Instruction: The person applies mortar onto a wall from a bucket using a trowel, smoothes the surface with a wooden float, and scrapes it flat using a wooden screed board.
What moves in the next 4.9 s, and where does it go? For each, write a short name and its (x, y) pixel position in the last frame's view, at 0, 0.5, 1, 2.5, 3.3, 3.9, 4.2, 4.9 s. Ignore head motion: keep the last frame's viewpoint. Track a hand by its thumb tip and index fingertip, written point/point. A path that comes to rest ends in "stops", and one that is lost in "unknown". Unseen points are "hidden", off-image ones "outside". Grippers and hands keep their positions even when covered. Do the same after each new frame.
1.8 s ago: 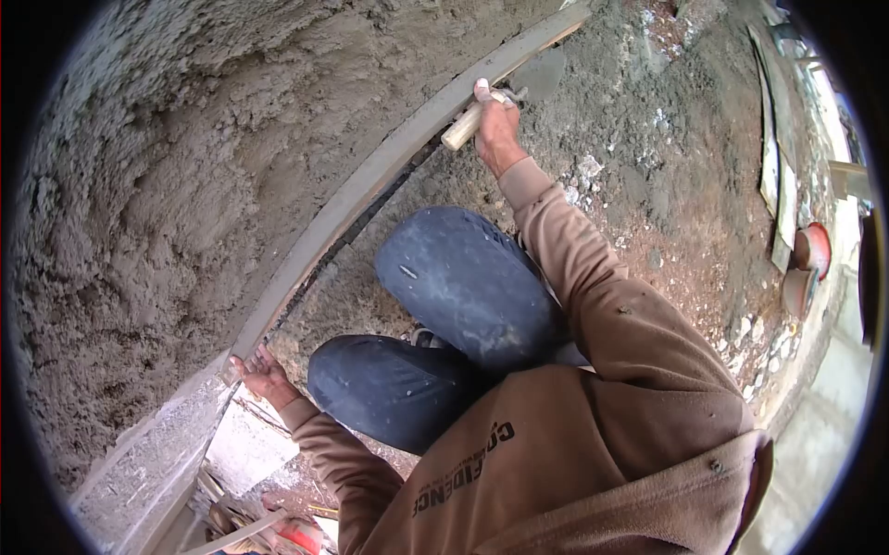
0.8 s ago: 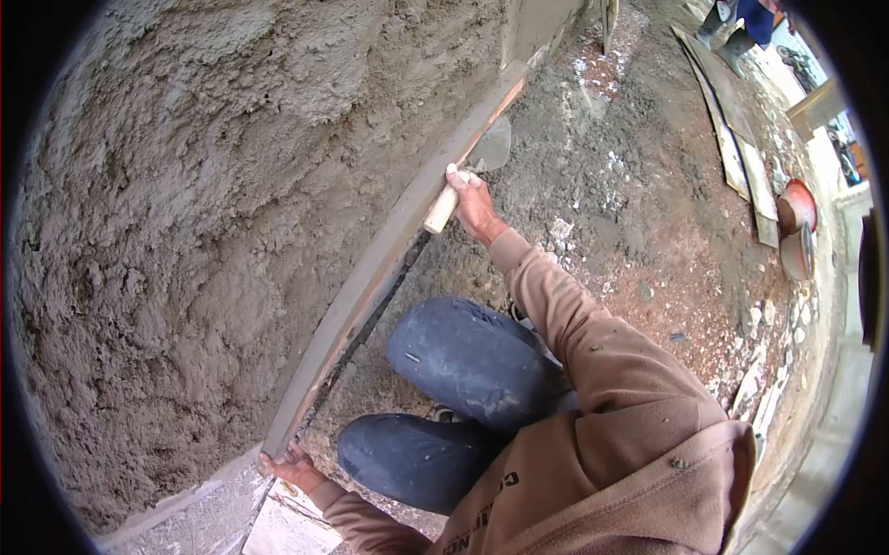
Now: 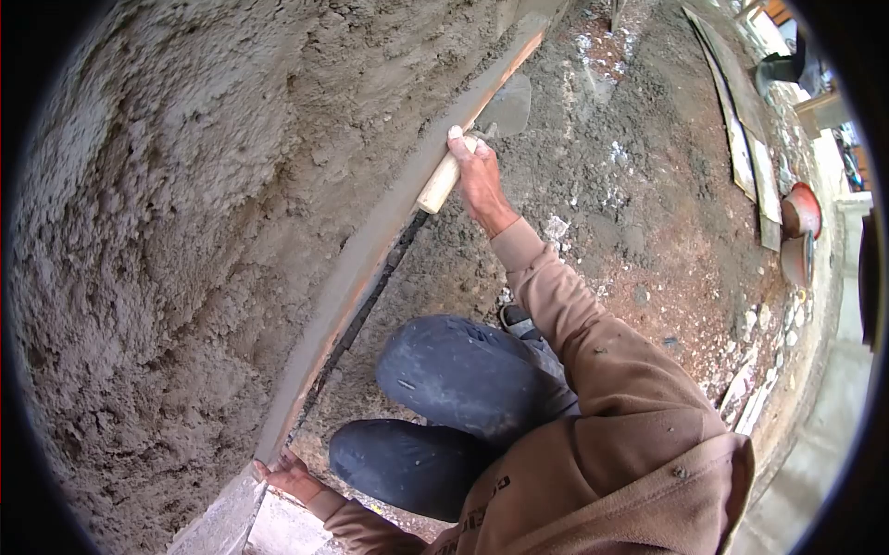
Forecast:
long wooden screed board: (372, 243) (375, 244) (369, 257) (372, 235) (371, 238) (367, 206) (323, 293) (280, 422)
metal trowel with wooden handle: (474, 142) (455, 165) (448, 170) (461, 137) (461, 149) (487, 103) (473, 121) (417, 225)
left hand: (252, 460)/(260, 452) (252, 468)/(263, 461) (251, 470)/(261, 461) (250, 471)/(261, 462) (250, 473)/(259, 464) (248, 465)/(253, 457) (242, 476)/(249, 469) (245, 515)/(245, 503)
right hand: (456, 133)/(445, 142) (426, 164)/(423, 175) (418, 172)/(417, 185) (426, 124)/(432, 136) (430, 99)/(432, 110) (468, 43)/(453, 50) (447, 77)/(433, 83) (377, 232)/(360, 230)

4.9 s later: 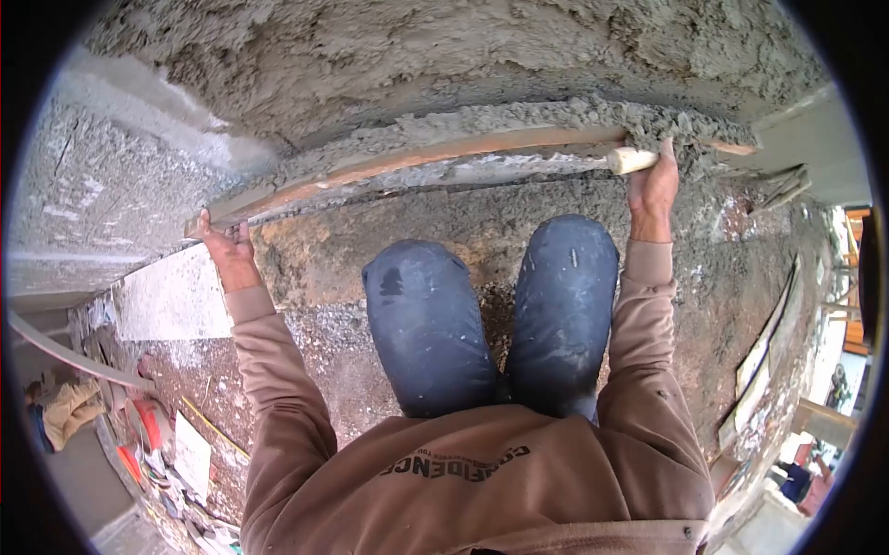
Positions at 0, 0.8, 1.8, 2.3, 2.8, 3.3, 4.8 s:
long wooden screed board: (451, 142) (502, 198) (470, 157) (418, 155) (442, 152) (458, 157) (398, 120)
metal trowel with wooden handle: (656, 160) (629, 319) stops
left hand: (204, 211)/(213, 206) (264, 234)/(269, 244) (304, 191)/(316, 190) (246, 189)/(255, 187) (265, 190)/(275, 186) (300, 193)/(304, 186) (226, 161)/(226, 161)
right hand: (666, 137)/(646, 128) (625, 319)/(649, 327) (672, 153)/(661, 153) (656, 142)/(643, 140) (662, 145)/(649, 142) (673, 143)/(661, 138) (697, 128)/(685, 122)

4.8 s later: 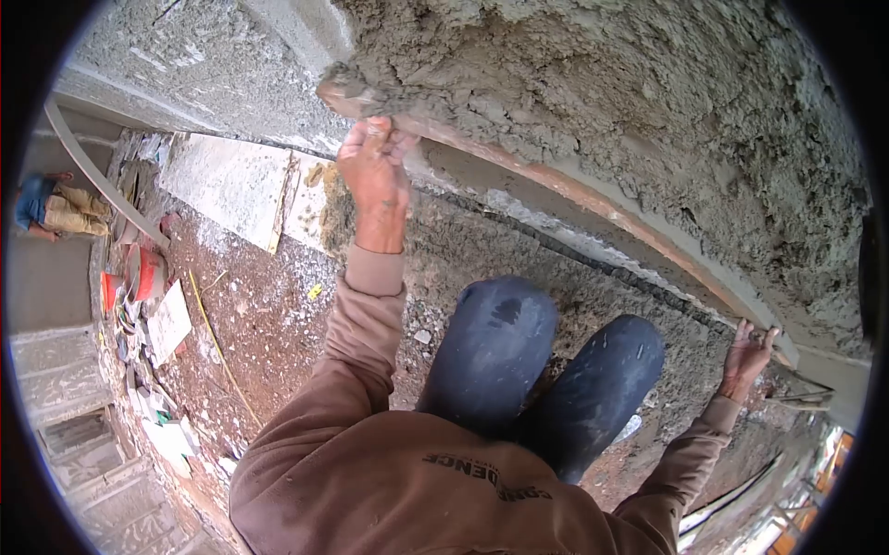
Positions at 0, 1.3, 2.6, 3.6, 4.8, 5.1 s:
long wooden screed board: (572, 187) (660, 202) (618, 305) (730, 272) (722, 273) (736, 286)
left hand: (386, 118)/(383, 115) (259, 64)/(280, 62) (387, 217)/(376, 188) (372, 109)/(388, 109) (385, 117)/(395, 121) (404, 122)/(409, 121)
right hand: (776, 331)/(770, 319) (796, 319)/(789, 304) (691, 331)/(665, 322) (797, 327)/(777, 311) (799, 316)/(783, 305) (814, 335)/(806, 322)

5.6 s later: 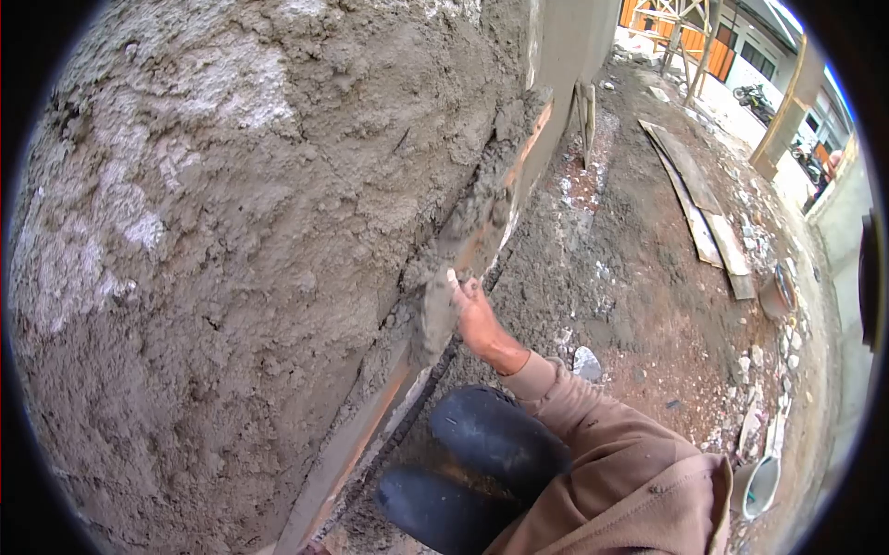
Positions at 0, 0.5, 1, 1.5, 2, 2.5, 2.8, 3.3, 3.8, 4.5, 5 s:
long wooden screed board: (414, 347) (384, 349) (364, 428) (371, 387) (339, 415) (297, 484) (308, 456) (288, 478) (308, 441) (436, 440) (402, 400)
left hand: (266, 539)/(270, 525) outside/(257, 537) outside outside/(252, 549) outside/(239, 548) outside outside outside outside outside outside
right hand: (440, 281)/(445, 273) (478, 181)/(467, 188) (432, 313)/(427, 312) (470, 231)/(458, 243) (453, 218)/(446, 226) (447, 230)/(436, 233) (465, 201)/(455, 202) (459, 196)/(445, 208) (432, 270)/(412, 260) (501, 341)/(496, 355) (476, 297)/(474, 286)

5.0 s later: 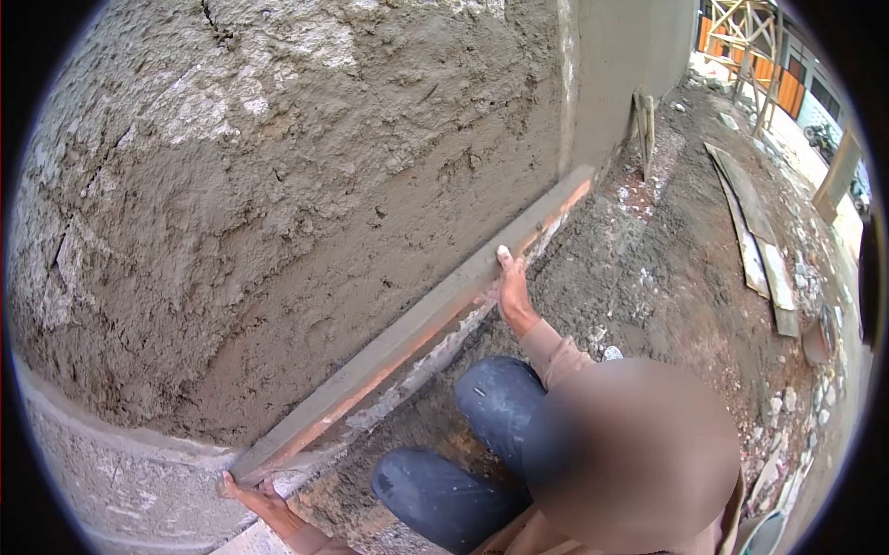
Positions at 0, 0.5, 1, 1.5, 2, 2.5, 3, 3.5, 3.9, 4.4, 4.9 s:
long wooden screed board: (417, 329) (399, 247) (409, 253) (375, 218) (379, 245) (306, 355) (264, 336) (230, 359) (233, 343) (222, 323) (133, 304)
left hand: (221, 476)/(230, 472) (205, 465)/(216, 455) (217, 476)/(229, 465) (198, 464)/(208, 449) (218, 482)/(225, 462) (223, 481)/(229, 466) (183, 462)/(192, 443) (144, 471)/(150, 456) (140, 457)/(152, 444) (130, 449)/(146, 439) (67, 446)/(78, 436)
right hand: (502, 250)/(506, 248) (485, 157)/(509, 149) (464, 190)/(499, 178) (489, 90)/(507, 89) (464, 131)/(499, 112) (437, 167)/(471, 163) (494, 73)/(492, 79) (475, 117)/(475, 117) (499, 84)/(499, 89) (506, 76)/(503, 82) (445, 67)/(446, 77)

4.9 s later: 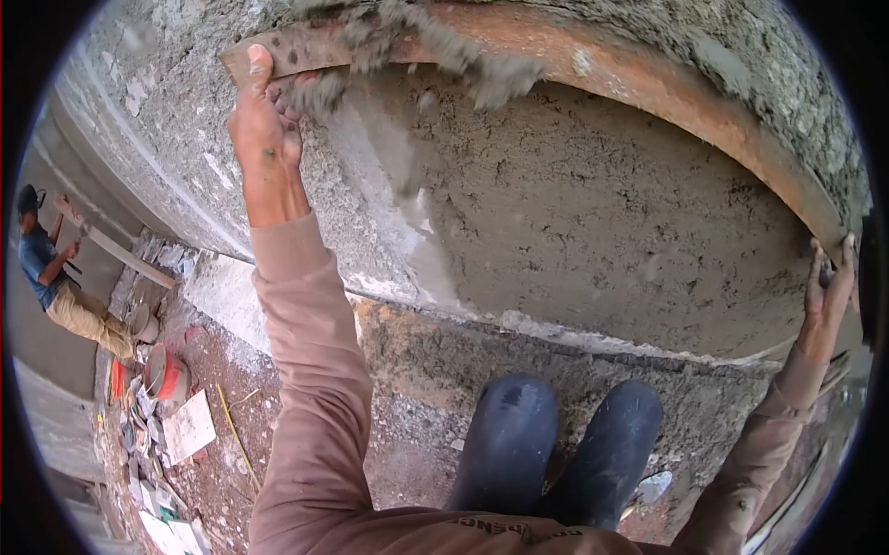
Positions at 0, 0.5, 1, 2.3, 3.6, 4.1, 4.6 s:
long wooden screed board: (604, 67) (583, 114) hidden (734, 219) hidden hidden hidden
left hand: (266, 55)/(287, 65) (320, 73)/(344, 90) unknown
right hand: (844, 237)/(833, 233) (845, 263)/(837, 252) unknown

